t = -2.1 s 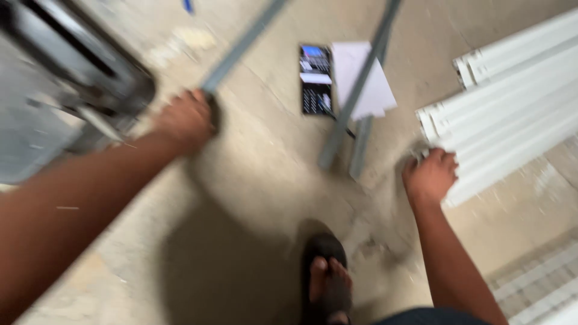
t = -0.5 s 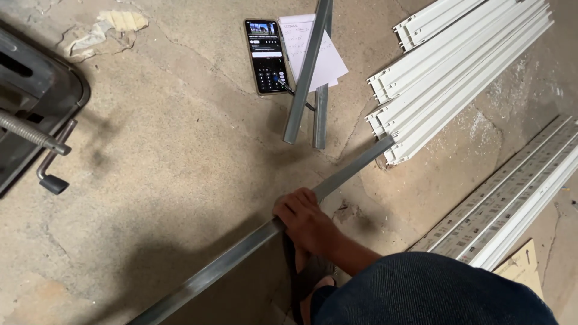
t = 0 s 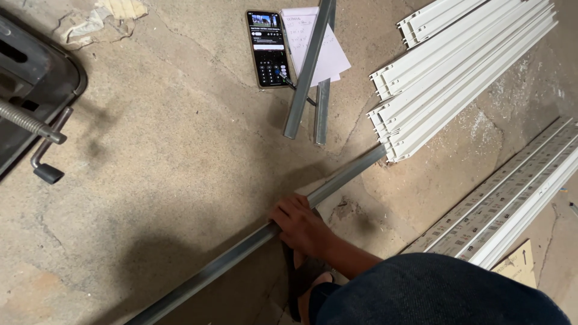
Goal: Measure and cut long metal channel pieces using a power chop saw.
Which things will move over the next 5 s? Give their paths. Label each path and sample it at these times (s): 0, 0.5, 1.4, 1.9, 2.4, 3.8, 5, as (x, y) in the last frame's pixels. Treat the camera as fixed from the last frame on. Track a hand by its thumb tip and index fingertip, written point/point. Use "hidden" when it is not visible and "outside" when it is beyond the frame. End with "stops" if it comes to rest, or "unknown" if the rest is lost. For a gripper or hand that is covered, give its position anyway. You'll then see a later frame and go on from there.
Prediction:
long galvanized steel channel: (233, 255) (228, 259) (233, 263) (211, 260) hidden (267, 203) (334, 157)
long white PVC profile: (481, 79) (481, 79) (481, 79) (462, 88) (447, 95) (411, 108) (425, 93)
right hand: (283, 233)/(270, 219) (283, 235)/(272, 218) (413, 161)/(409, 144) (401, 160)/(401, 149) (383, 153)/(381, 142) (379, 150)/(376, 139) (303, 183)/(300, 168)

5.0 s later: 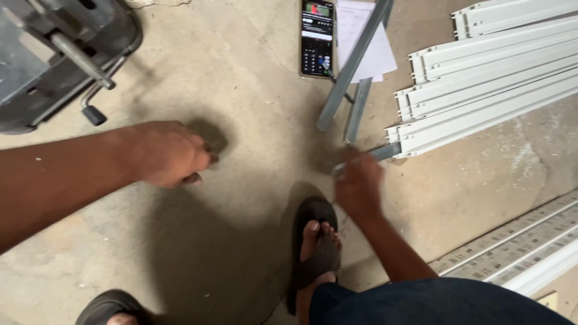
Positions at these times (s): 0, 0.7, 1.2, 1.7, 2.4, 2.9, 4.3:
long galvanized steel channel: (377, 154) (394, 151) hidden hidden hidden hidden hidden
galvanized steel channel: (361, 45) (361, 45) (361, 45) (361, 45) (361, 45) (361, 45) outside
galvanized steel channel: (364, 86) (364, 86) (364, 86) (364, 86) (364, 86) (364, 86) outside
long white PVC profile: (497, 108) (514, 103) (517, 100) (526, 100) (550, 83) (533, 139) (577, 127)
long white PVC profile: (495, 77) (495, 77) (495, 77) (495, 77) (574, 39) (550, 95) outside
left hand: (193, 183)/(193, 169) (206, 178)/(199, 163) (207, 176)/(202, 160) (208, 170)/(216, 150) (250, 146)/(246, 135) (285, 130)/(280, 125) (395, 117)/(368, 117)
right hand: (339, 174)/(339, 158) (388, 158)/(415, 146) (401, 152)/(427, 143) (414, 159)/(424, 145) (426, 130)/(426, 116) (440, 204)/(433, 184) (377, 116)/(373, 118)

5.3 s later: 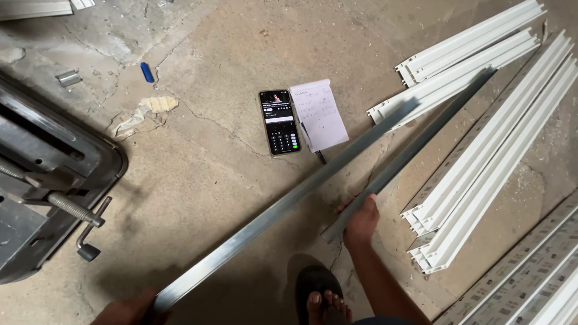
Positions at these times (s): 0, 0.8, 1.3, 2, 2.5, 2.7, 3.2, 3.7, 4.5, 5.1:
galvanized steel channel: (284, 203) (258, 209) (300, 195) (317, 176) (358, 146) (364, 144) (379, 138) hidden hidden hidden
galvanized steel channel: (414, 149) (390, 154) (390, 154) (390, 154) (390, 154) (390, 154) (390, 154) (397, 148) (373, 127) (301, 139)
short white PVC profile: (456, 79) (453, 82) (439, 93) (429, 97) (429, 97) (429, 97) (443, 87) (450, 84) stops
left hand: (163, 314)/(167, 301) (104, 321)/(104, 303) (213, 267)/(199, 252) (235, 196)/(223, 176) (245, 186)/(232, 166) (244, 186)/(232, 165) (244, 187)/(231, 168) (267, 210)/(266, 184) (254, 216)/(249, 207) (179, 244)/(169, 227)
right hand: (374, 195)/(358, 197) (401, 132)/(398, 124) (402, 148)/(397, 133) (274, 210)/(271, 201) (330, 182)/(327, 162) (342, 174)/(342, 158) (375, 141)/(392, 132) (380, 160)/(404, 170) (340, 143)/(341, 154) (262, 156)/(268, 167)

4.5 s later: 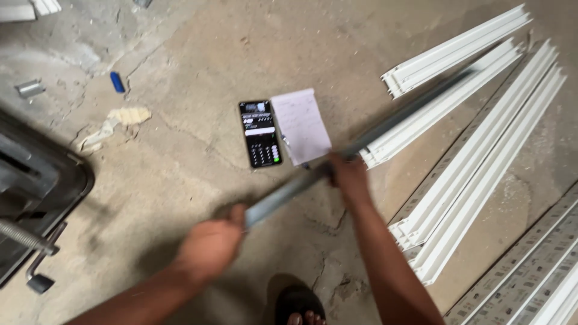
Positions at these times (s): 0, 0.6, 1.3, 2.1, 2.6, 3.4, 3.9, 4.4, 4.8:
galvanized steel channel: (361, 143) (289, 149) (286, 155) (314, 135) (325, 134) (336, 117) (347, 100) (365, 93) (420, 57)
short white PVC profile: (458, 51) (458, 51) (458, 51) (458, 51) (458, 40) (421, 38) (426, 46) (434, 51) (441, 57)
left hand: (241, 228)/(237, 217) (163, 256)/(153, 237) (170, 251)/(155, 245) (199, 223)/(190, 199) (202, 225)/(197, 215) unknown
right hand: (332, 152)/(333, 164) (251, 165)/(257, 176) (283, 161)/(288, 172) (429, 105)/(432, 84) (431, 83)/(430, 80) (401, 121)/(392, 105) (397, 120)/(390, 102) (398, 115)/(388, 103) (396, 114)/(388, 104)

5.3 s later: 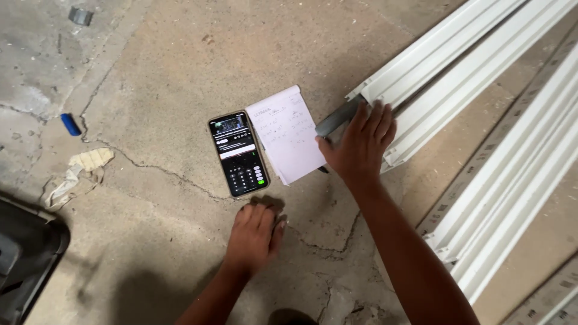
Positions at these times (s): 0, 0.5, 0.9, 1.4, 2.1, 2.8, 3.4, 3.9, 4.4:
galvanized steel channel: (340, 116) (356, 100) (353, 99) hidden hidden hidden hidden hidden hidden
short white PVC profile: (470, 72) (470, 72) (470, 72) (470, 72) (467, 69) (493, 64) (489, 71) (492, 97) (492, 97)
short white PVC profile: (432, 50) (435, 42) (435, 35) (440, 36) (436, 49) (436, 49) (452, 64) (463, 80) (463, 80)
left hand: (280, 224)/(273, 217) (279, 220)/(269, 213) (277, 220)/(267, 211) (274, 220)/(268, 207) (274, 220)/(271, 201) (276, 217)/(272, 201) (277, 217)/(271, 205) (281, 216)/(273, 201) (278, 230)/(284, 191)
right hand: (320, 140)/(366, 101) (353, 111)/(381, 92) (351, 104)/(379, 91) (361, 99)/(371, 100) (359, 150)/(395, 116) (402, 125)/(425, 114) (430, 112)/(445, 121) (374, 206)/(391, 196) outside

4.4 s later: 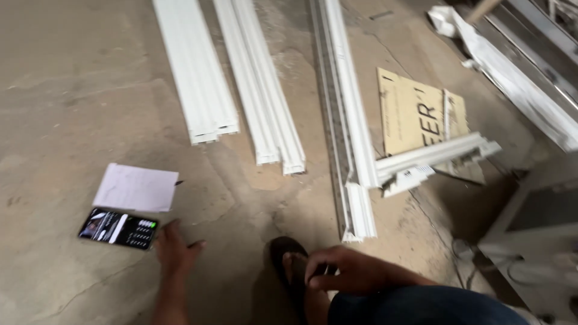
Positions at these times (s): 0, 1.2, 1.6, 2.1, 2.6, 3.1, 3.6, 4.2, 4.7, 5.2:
long white PVC profile: (266, 77) (266, 77) (266, 77) (279, 97) (278, 82) (272, 82) (277, 87) (253, 82) (261, 81) (272, 74)
long white PVC profile: (243, 72) (243, 72) (243, 72) (243, 72) (243, 72) (243, 72) (243, 72) (243, 72) (251, 91) (266, 91)
left hand: (204, 245)/(177, 221) (204, 251)/(177, 224) (206, 250)/(180, 223) (212, 254)/(186, 226) (213, 253)/(187, 222) (211, 249)/(185, 221) (213, 248)/(187, 219) (211, 248)/(186, 218) (208, 249)/(184, 218) (214, 245)/(190, 216)
right hand: (313, 282)/(307, 279) (348, 177)/(383, 167) (347, 169)/(365, 153) (302, 156)/(306, 157) (290, 141)/(295, 147) (281, 155)/(294, 154) (288, 164)/(298, 166) (246, 164)/(271, 137) (263, 146)/(299, 136) (246, 112)/(257, 113)

